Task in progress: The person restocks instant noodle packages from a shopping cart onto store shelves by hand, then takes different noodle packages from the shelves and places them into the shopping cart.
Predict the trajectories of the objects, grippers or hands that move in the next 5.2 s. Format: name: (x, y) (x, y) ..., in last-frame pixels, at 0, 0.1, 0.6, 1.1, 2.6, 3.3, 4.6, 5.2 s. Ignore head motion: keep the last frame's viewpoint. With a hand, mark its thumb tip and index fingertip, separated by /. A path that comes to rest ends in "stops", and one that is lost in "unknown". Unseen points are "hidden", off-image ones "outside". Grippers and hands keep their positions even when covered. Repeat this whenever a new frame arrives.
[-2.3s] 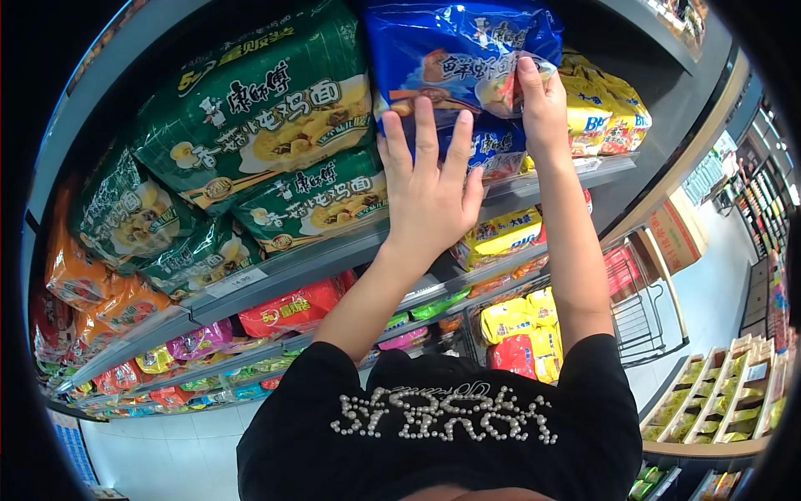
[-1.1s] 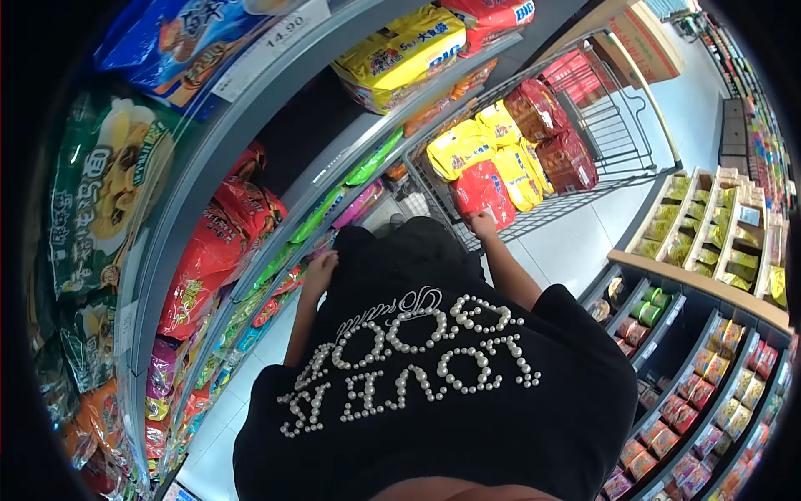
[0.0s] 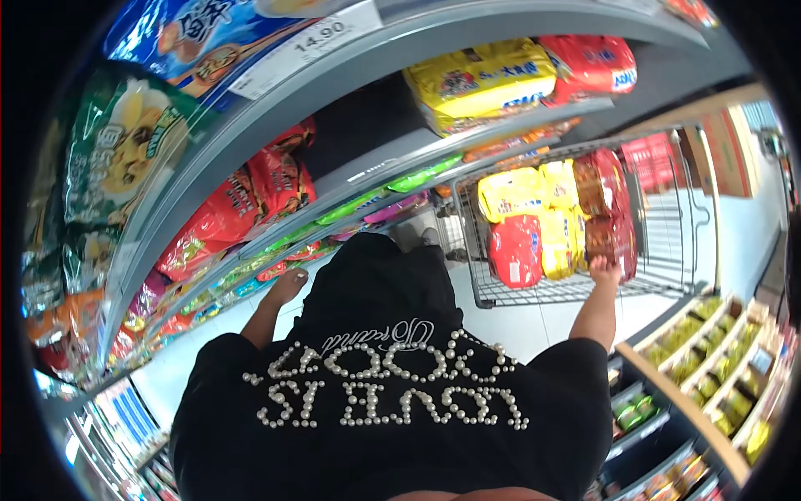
dark red noodle multipack: (609, 244) (609, 244) (609, 245) (528, 250) (352, 137) (362, 138) (367, 125) (364, 125)
left hand: (305, 278)/(305, 276) (304, 274)/(304, 271) (302, 264)/(301, 264) (408, 220)/(418, 211) (331, 179)/(309, 151) (345, 182)/(328, 176) (347, 180)/(329, 169) (343, 183)/(327, 175)
right hand: (618, 260)/(609, 257) (621, 265)/(609, 262) (612, 259)/(612, 257) (583, 259)/(577, 249) (401, 143)/(408, 123) (426, 185)/(430, 159) (530, 215)/(521, 224) (605, 207)/(597, 208)

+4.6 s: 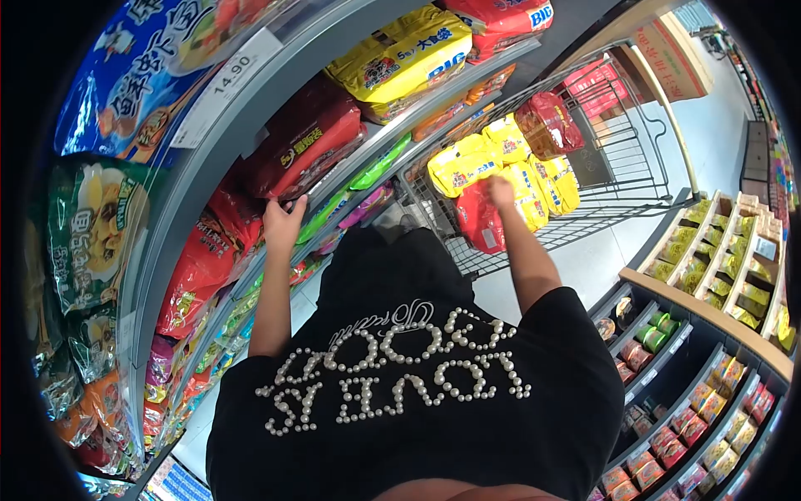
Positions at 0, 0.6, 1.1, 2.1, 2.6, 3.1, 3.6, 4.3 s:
dark red noodle multipack: (304, 140) (300, 145) (300, 151) (313, 164) stops
dark red noodle multipack: (548, 124) (547, 124) (546, 125) (395, 223) (331, 196) (280, 147) (275, 160) (281, 153)
left hand: (304, 197)/(285, 191) (301, 200)/(286, 198) (301, 197)/(286, 205) (337, 203)/(359, 188) (317, 246)/(276, 214) (282, 179)/(245, 166) (281, 190)/(230, 175) (275, 185)/(244, 172)
right hand: (490, 174)/(485, 185) (561, 144)/(554, 148) (559, 145)/(555, 152) (473, 206)/(444, 195) (399, 228)/(393, 179) (315, 119)/(311, 94) (301, 133)/(312, 85) (308, 148)/(328, 118)

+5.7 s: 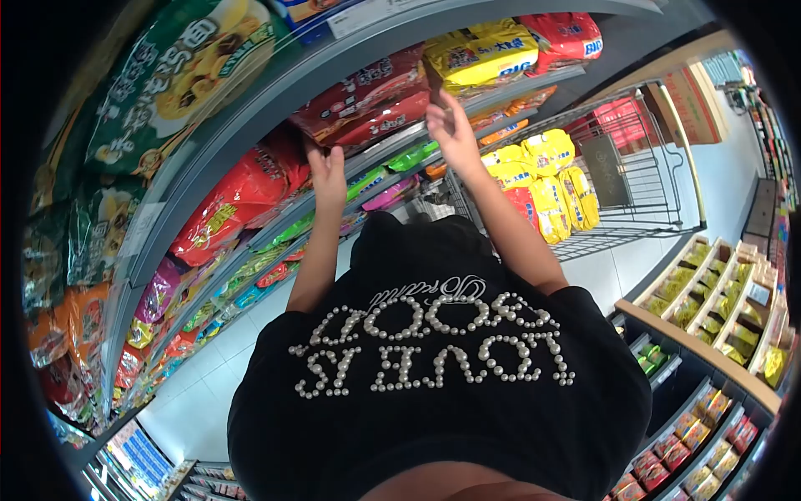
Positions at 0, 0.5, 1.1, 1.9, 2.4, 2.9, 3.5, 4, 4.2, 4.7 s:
yellow noodle multipack with tape: (551, 209) (551, 209) (551, 209) (551, 209) (551, 209) (551, 209) (551, 204) (564, 208) (588, 209) (593, 214)
wire shopping cart: (576, 180) (576, 180) (573, 184) (580, 195) (605, 184) (603, 176) (600, 170) (600, 178) stops
left hand: (338, 148)/(310, 127) (363, 182)/(360, 169) (361, 190)/(362, 182) (396, 220)/(388, 201) (484, 240)/(482, 244) (485, 230)/(477, 227) (499, 248)/(474, 242) (495, 245)/(472, 241) (509, 219)/(491, 205) (538, 182)/(561, 172)
right hand: (429, 124)/(441, 94) (474, 230)/(476, 224) (467, 219)/(468, 211) (493, 262)/(492, 255) (555, 231)/(556, 224) (564, 212)/(564, 208) (547, 205)/(552, 209) (568, 211)/(569, 211) (590, 207)/(587, 210) (641, 216)/(661, 176)

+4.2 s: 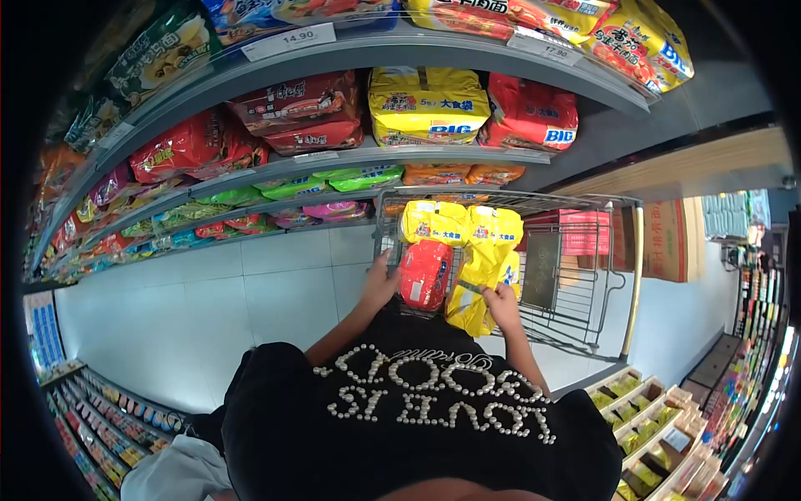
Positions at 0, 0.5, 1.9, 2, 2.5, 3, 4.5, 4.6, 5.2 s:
yellow noodle multipack with tape: (479, 291) (432, 281) (436, 88) stops
yellow noodle multipack: (511, 276) (511, 276) (511, 276) (511, 276) (511, 276) (503, 281) (463, 297) (446, 296) (422, 294)
left hand: (400, 270)/(390, 251) (405, 236)/(439, 237) (401, 97)/(376, 73) (394, 100)/(371, 79) (387, 148)/(370, 127) (388, 301)/(387, 289) (425, 253)/(450, 260) (414, 247)/(443, 251) (392, 245)/(424, 240)
right hand: (483, 290)/(481, 292) (469, 299)/(510, 263) (495, 73)/(498, 64) (483, 86)/(491, 70) (497, 153)/(495, 147) (498, 293)/(511, 290) (531, 306)/(527, 306) (516, 303)/(522, 291) (426, 293)/(434, 243)

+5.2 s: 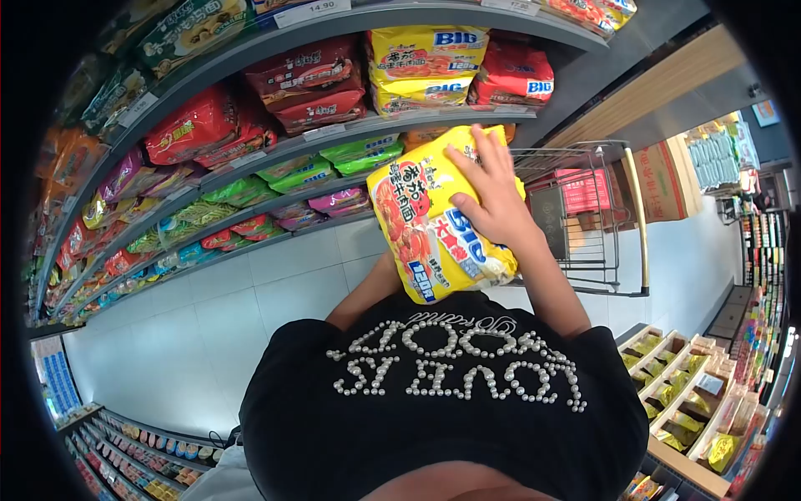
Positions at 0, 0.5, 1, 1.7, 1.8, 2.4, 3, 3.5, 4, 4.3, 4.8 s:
yellow noodle multipack: (447, 215) (443, 223) (514, 125) hidden hidden outside stops
bright red noodle multipack: (439, 244) (439, 244) (439, 244) (439, 244) (439, 244) (439, 244) (439, 244) (439, 244) (438, 233) (462, 235) (498, 182)
left hand: (411, 179)/(439, 176) (409, 181)/(432, 179) (423, 119)/(418, 68) unknown
right hand: (454, 197)/(453, 149) (484, 214)/(486, 180) (552, 211)/(524, 172) unknown

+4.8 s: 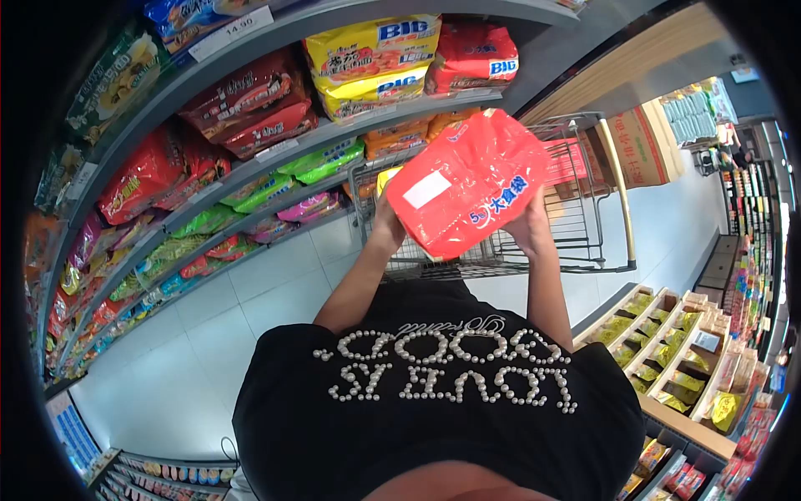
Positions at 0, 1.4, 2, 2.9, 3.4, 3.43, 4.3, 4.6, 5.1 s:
bright red noodle multipack: (467, 184) (497, 37) (513, 43) (504, 35) (507, 36) (506, 36) (495, 37) stops
left hand: (399, 185)/(408, 179) (467, 41)/(438, 24) (475, 73)/(446, 49) (458, 6)/(451, 3) (463, 4)/(452, 7) (464, 5)/(452, 7) (474, 33)/(435, 22) (472, 33)/(436, 27) (464, 39)/(437, 34)
right hand: (521, 204)/(528, 167) (520, 43)/(529, 38) (513, 84)/(538, 80) (538, 25)/(531, 21) (544, 26)/(518, 24) (543, 30)/(519, 27) (498, 64)/(519, 46) (498, 60)/(517, 45) (505, 55)/(518, 48)

